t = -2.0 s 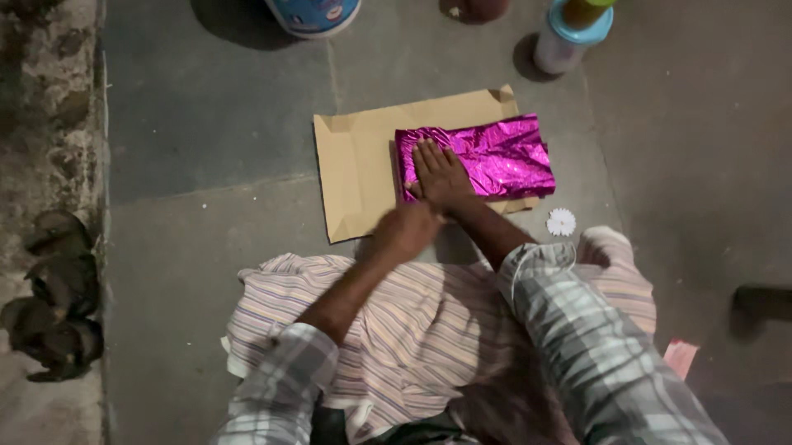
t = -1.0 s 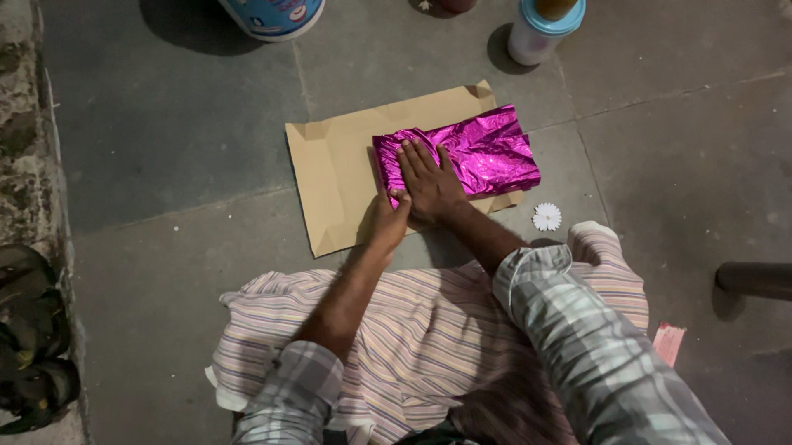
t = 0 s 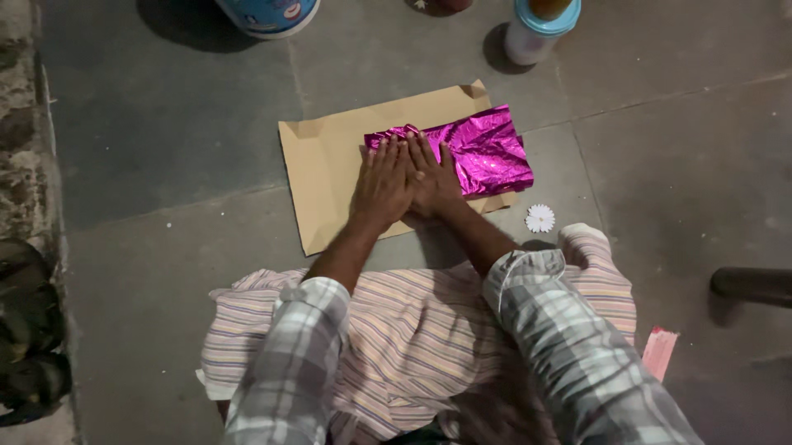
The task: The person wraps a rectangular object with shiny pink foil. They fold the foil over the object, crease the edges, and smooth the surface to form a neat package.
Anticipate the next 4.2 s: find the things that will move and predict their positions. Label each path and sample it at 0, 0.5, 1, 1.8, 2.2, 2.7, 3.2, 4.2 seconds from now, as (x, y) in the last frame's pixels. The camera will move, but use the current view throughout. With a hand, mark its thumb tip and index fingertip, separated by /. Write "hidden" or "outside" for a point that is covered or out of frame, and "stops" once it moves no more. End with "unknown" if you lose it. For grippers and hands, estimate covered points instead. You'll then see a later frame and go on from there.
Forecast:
shiny pink foil-wrapped package: (442, 159) (439, 159) (434, 154) (429, 156) (426, 158) (424, 157) (424, 157) (417, 161)
left hand: (419, 171)/(402, 139) (423, 181)/(411, 147) (448, 180)/(441, 143) (447, 182)/(452, 148) (451, 182)/(450, 148) (453, 181)/(453, 147) (453, 181)/(449, 149) (451, 173)/(443, 142)
right hand: (400, 177)/(401, 138) (444, 137)/(437, 126) (488, 156)/(514, 139) (490, 140)/(493, 144) (489, 133)/(488, 140) (487, 131)/(491, 147) (485, 139)/(490, 138) (467, 138)/(452, 123)

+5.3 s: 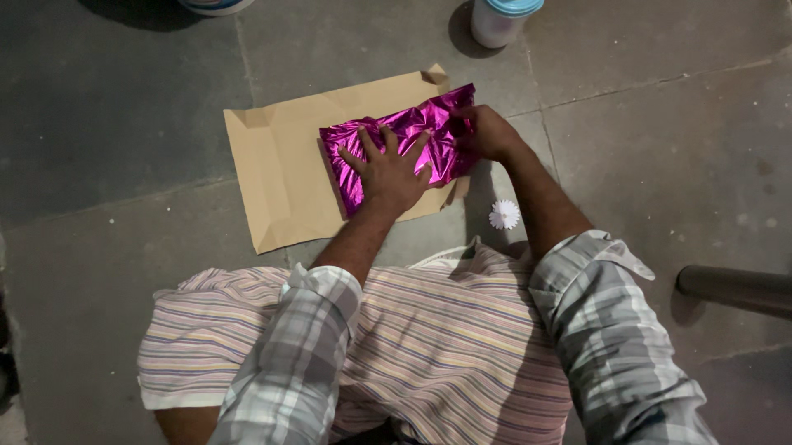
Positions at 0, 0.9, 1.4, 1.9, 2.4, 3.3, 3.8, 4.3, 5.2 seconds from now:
shiny pink foil-wrapped package: (395, 153) (378, 157) (384, 158) (382, 160) (385, 158) stops
left hand: (429, 168)/(424, 129) (431, 184)/(394, 113) (419, 185)/(404, 118) (419, 182)/(412, 129) (420, 177)/(404, 134) (420, 179)/(400, 132) (420, 179)/(400, 133) (419, 178)/(399, 131) (418, 174)/(416, 138)
right hand: (457, 145)/(448, 113) (402, 152)/(397, 124) (399, 151)/(410, 101) (452, 106)/(429, 115) (440, 122)/(426, 108) (420, 101)/(415, 105) (415, 100)/(414, 105) (426, 108)/(426, 104) (429, 169)/(434, 175)

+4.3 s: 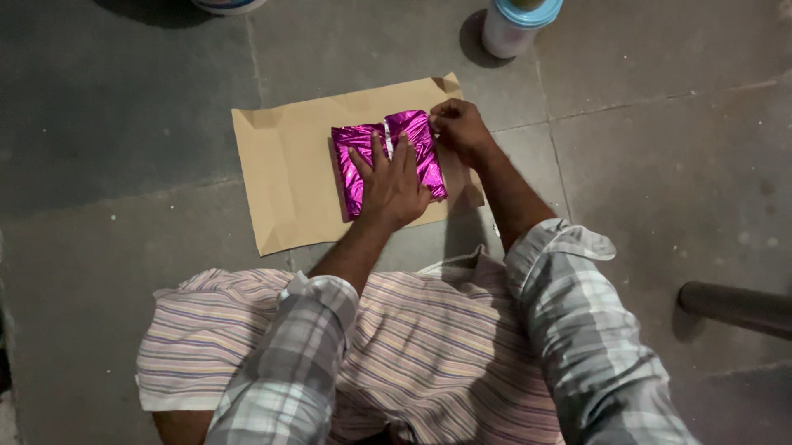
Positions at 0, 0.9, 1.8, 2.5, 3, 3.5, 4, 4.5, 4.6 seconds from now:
shiny pink foil-wrapped package: (389, 166) (393, 162) (394, 162) (404, 164) (404, 164) (393, 147) (382, 139) stops
left hand: (425, 186)/(406, 139) (424, 181)/(423, 147) (423, 178)/(418, 144) (420, 178)/(423, 146) (430, 178)/(424, 143) (409, 174)/(402, 134) (379, 173)/(375, 151) (390, 178)/(383, 151) (402, 199)/(385, 156)
right hand: (432, 117)/(432, 113) (434, 176)/(439, 182) (438, 165)/(438, 176) (435, 174)/(442, 190) (447, 161)/(445, 172) (424, 168)/(441, 161) (394, 180)/(418, 155) (398, 168)/(419, 152) (401, 166)/(423, 151)

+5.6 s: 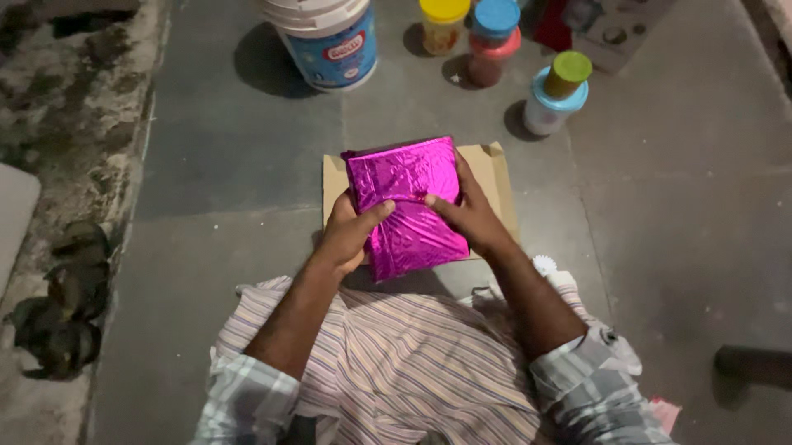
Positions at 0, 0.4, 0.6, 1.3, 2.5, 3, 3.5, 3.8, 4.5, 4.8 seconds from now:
shiny pink foil-wrapped package: (407, 206) (411, 243) (411, 244) (410, 237) (383, 268) (386, 266) (389, 264) (388, 259) (344, 237) (355, 249)
left hand: (389, 204)/(387, 185) (389, 235)/(391, 208) (387, 233)/(394, 212) (353, 196)/(361, 190) (365, 253)/(325, 217) (363, 249)/(360, 230) (363, 245)/(361, 231) (357, 236)/(360, 228) (300, 234)/(309, 227) (324, 239)/(325, 233)
right hand: (428, 200)/(445, 148) (437, 226)/(442, 175) (439, 242)/(432, 190) (437, 245)/(429, 198) (410, 268)/(400, 213) (411, 267)/(404, 208) (414, 261)/(405, 211) (410, 250)/(402, 216) (428, 215)/(407, 211) (402, 236)/(404, 205)

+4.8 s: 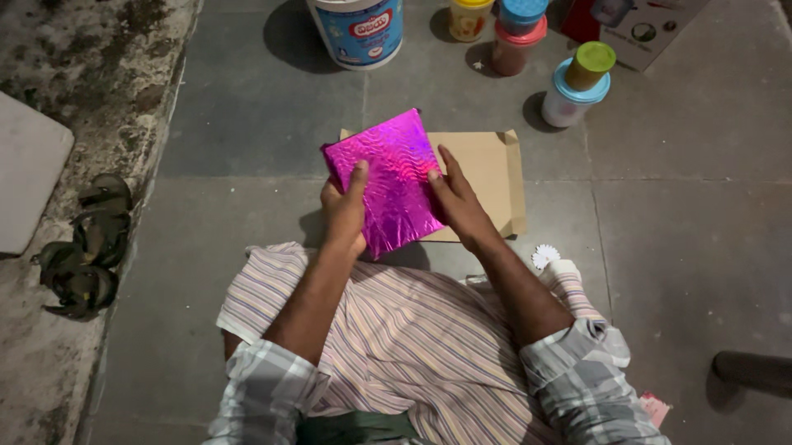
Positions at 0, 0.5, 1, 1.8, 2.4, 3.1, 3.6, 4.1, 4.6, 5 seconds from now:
shiny pink foil-wrapped package: (387, 180) (400, 190) (416, 203) (422, 201) (430, 189) (432, 249) (429, 253) (420, 261) (399, 200) (424, 202)
left hand: (361, 163)/(363, 162) (380, 169)/(373, 164) (398, 178)/(393, 171) (412, 190)/(391, 182) (421, 209)/(397, 186) (434, 256)/(427, 220) (428, 258)/(427, 225) (421, 253)/(429, 220) (383, 186)/(373, 163) (408, 219)/(385, 183)
right hand: (434, 172)/(441, 151) (439, 169)/(463, 129) (434, 179)/(459, 131) (476, 159)/(475, 132) (414, 204)/(417, 180) (458, 200)/(454, 203) (454, 175)/(440, 178) (438, 204)/(420, 204) (498, 169)/(479, 128) (450, 207)/(468, 160)

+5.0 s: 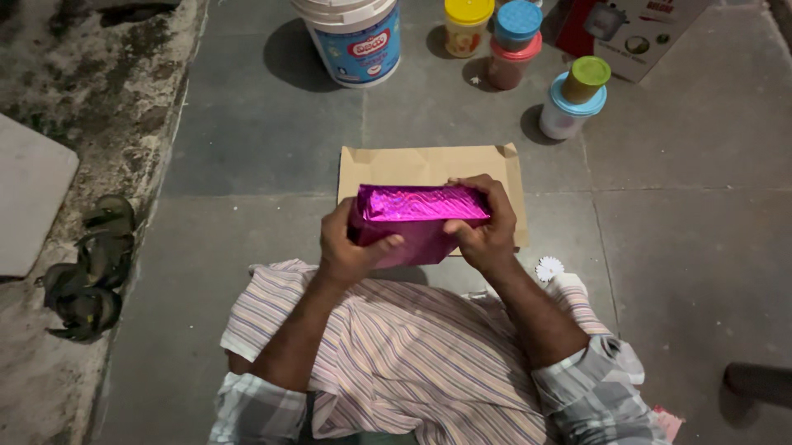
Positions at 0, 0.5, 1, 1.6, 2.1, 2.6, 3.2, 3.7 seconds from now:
shiny pink foil-wrapped package: (418, 222) (418, 226) (390, 205) (404, 203) (417, 193) (420, 189) (424, 191) (427, 194)
left hand: (403, 239)/(379, 204) (406, 240)/(386, 210) (359, 190)/(364, 188) (383, 181)/(386, 184) (404, 169)/(405, 180) (407, 167)/(390, 155) (435, 207)/(425, 179) (435, 212)/(427, 184)
right hand: (443, 228)/(461, 179) (494, 195)/(470, 184) (460, 179)/(446, 184) (412, 194)/(422, 168) (421, 186)/(429, 170) (429, 187)/(436, 176) (434, 189)/(449, 183) (445, 178)/(459, 203)

